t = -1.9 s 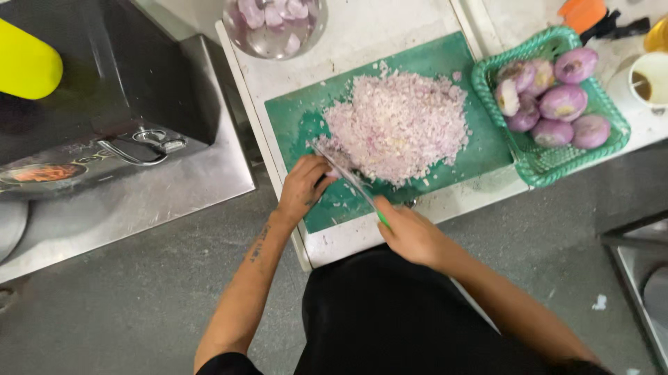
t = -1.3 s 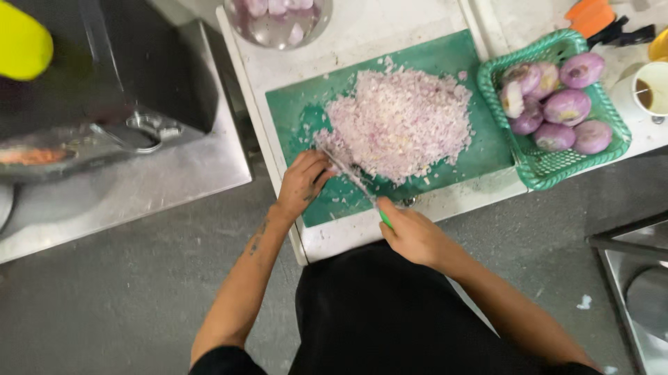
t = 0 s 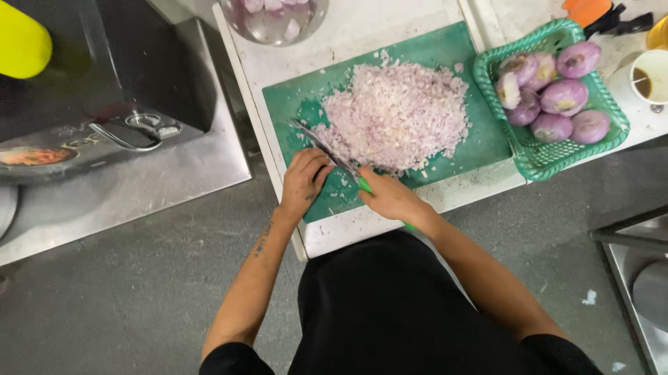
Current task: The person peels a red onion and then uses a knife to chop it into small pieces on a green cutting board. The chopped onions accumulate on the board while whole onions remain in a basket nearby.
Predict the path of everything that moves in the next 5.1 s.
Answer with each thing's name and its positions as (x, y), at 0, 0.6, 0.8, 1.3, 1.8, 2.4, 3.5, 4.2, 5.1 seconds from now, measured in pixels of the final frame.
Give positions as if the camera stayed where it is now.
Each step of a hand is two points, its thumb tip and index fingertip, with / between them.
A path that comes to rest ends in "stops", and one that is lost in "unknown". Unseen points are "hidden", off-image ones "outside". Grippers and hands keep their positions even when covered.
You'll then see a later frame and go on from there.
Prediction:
green-handled knife: (350, 172) (355, 179) (381, 192) (368, 168) (341, 200) (382, 166) (389, 171) (380, 176) (379, 177)
peeled red onion piece: (328, 162) (322, 157) (319, 154) (306, 166) (269, 210) (285, 200) (326, 148) (334, 145) (333, 143)
left hand: (331, 168)/(327, 162) (331, 166)/(315, 147) (329, 162)/(314, 139) (311, 173)/(303, 160) (262, 209)/(271, 211) (288, 205)/(292, 205) (329, 159)/(328, 135) (325, 145)/(334, 140) (322, 140)/(331, 133)
right hand: (362, 192)/(364, 174) (367, 202)/(366, 185) (401, 215)/(400, 203) (375, 179)/(368, 165) (351, 221)/(346, 205) (388, 192)/(386, 168) (400, 193)/(397, 171) (387, 199)/(385, 175) (381, 191)/(379, 166)

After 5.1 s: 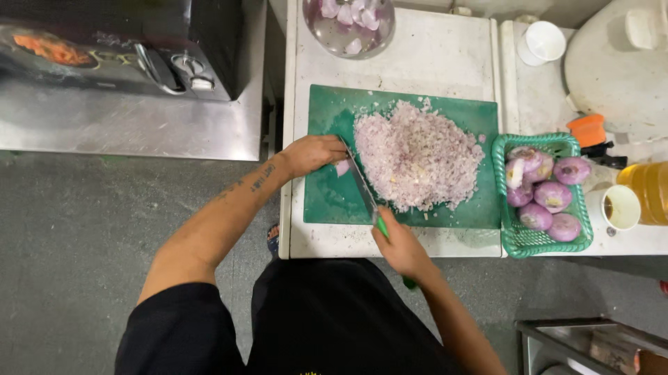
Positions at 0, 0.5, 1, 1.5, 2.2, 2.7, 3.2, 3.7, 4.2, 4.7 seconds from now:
green-handled knife: (374, 210) (374, 208) (371, 208) (375, 210) (375, 212) (362, 201) (386, 194) (379, 189) (371, 174) (371, 175)
peeled red onion piece: (341, 165) (343, 165) (343, 167) (347, 166) (345, 165) (349, 161) (348, 170) (356, 174) stops
left hand: (333, 159)/(342, 155) (332, 160)/(342, 156) (330, 163)/(342, 159) (331, 162)/(340, 160) (333, 161)/(341, 157) (331, 166)/(339, 161) (338, 168)/(354, 164) (347, 186)/(354, 174) stops
right hand: (372, 223)/(376, 201) (370, 220)/(376, 197) (370, 222)/(374, 201) (371, 221)/(375, 201) (372, 225)/(376, 202) (360, 220)/(366, 201) (381, 215)/(390, 192) (375, 204)/(383, 188) (368, 192)/(375, 181) (365, 188)/(370, 179)

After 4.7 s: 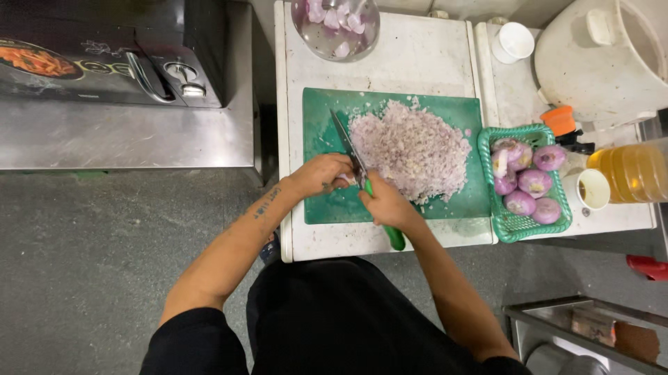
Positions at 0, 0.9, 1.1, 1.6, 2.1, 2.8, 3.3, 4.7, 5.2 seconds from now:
green-handled knife: (364, 179) (353, 171) (358, 176) (355, 172) (353, 171) (352, 169) (355, 171) (391, 201) (404, 223)
peeled red onion half: (499, 162) (499, 162) (499, 162) (499, 162) (499, 162) (499, 162) (499, 162) (499, 162) (473, 152)
left hand: (344, 189)/(349, 178) (342, 189)/(347, 179) (343, 189)/(348, 181) (344, 189)/(346, 181) (340, 188)/(346, 184) (342, 185)/(343, 184) (340, 182)/(342, 182) (436, 134)/(430, 129) (480, 161)/(473, 145)
right hand: (359, 192)/(364, 183) (356, 193)/(361, 177) (355, 191)/(361, 177) (352, 187)/(358, 176) (353, 192)/(359, 179) (350, 194)/(356, 179) (355, 194)/(360, 176) (399, 219)/(393, 197) (408, 233)/(396, 221)

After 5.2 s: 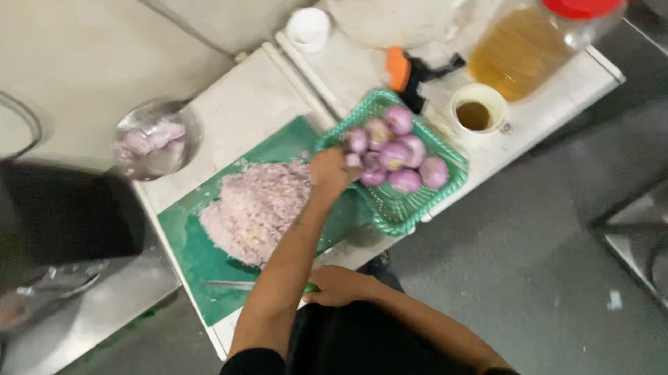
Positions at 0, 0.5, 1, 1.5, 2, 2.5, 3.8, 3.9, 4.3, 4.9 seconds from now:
green-handled knife: (303, 288) (283, 272) (276, 297) (247, 325) (244, 335) (252, 343) (241, 339) (239, 350) (229, 333) (235, 325)
peeled red onion half: (352, 161) (227, 247) (155, 340) (198, 317) (198, 322) (200, 322) (199, 330) (198, 327) (200, 322) (201, 313)
left hand: (359, 170)/(347, 157) (221, 237)/(229, 225) (172, 343)/(155, 313) (217, 326)/(188, 301) (207, 331)/(195, 315) (208, 330)/(197, 315) (206, 332)/(194, 321) (206, 330)/(193, 320) (207, 327)/(196, 318) (210, 321)/(200, 311)
right hand: (306, 300)/(297, 288) (301, 279)/(282, 263) (292, 325)/(290, 296) (255, 351)/(255, 326) (256, 358)/(252, 329) (266, 370)/(259, 336) (248, 356)/(250, 340) (248, 372)/(242, 349) (235, 350)/(238, 334) (243, 343)/(247, 328)

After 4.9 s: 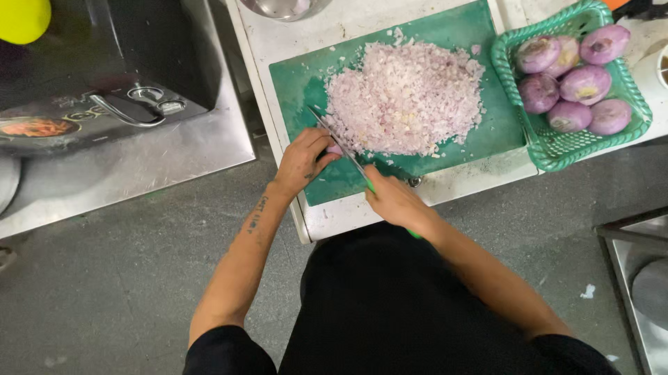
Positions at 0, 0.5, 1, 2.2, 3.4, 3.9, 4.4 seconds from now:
green-handled knife: (361, 172) (363, 177) (352, 168) (365, 160) (381, 152) (387, 157) (399, 161)
peeled red onion half: (333, 149) (331, 152) (328, 152) (324, 152) (323, 156) (344, 131) (343, 125)
left hand: (336, 161)/(331, 146) (335, 159)/(330, 145) (333, 161)/(326, 148) (327, 159)/(322, 145) (334, 163)/(325, 147) (332, 130)/(342, 126) (330, 124)/(339, 116)
right hand: (368, 191)/(371, 179) (371, 196)/(370, 176) (357, 187)/(357, 169) (366, 177)/(369, 157) (390, 173)/(390, 160) (389, 174)/(391, 153) (405, 179)/(405, 161)

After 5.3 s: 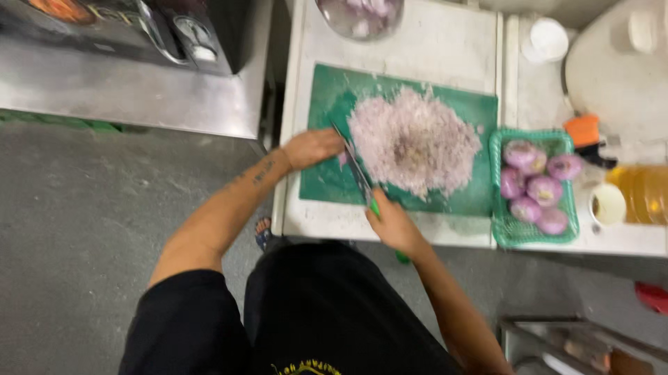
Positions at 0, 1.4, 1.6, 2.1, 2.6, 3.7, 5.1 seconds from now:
green-handled knife: (368, 195) (362, 196) (361, 198) (378, 199) (387, 214) (376, 201) (362, 168)
left hand: (332, 159)/(340, 155) (323, 152)/(333, 146) (324, 152)/(333, 147) (325, 150)/(338, 146) (333, 172)/(345, 155) (341, 180)/(347, 158) (346, 168)/(347, 160)
right hand: (368, 212)/(374, 199) (361, 212)/(370, 200) (361, 214)/(369, 201) (374, 218)/(382, 206) (383, 237)/(386, 223) (375, 219)/(383, 205) (362, 185)/(367, 176)

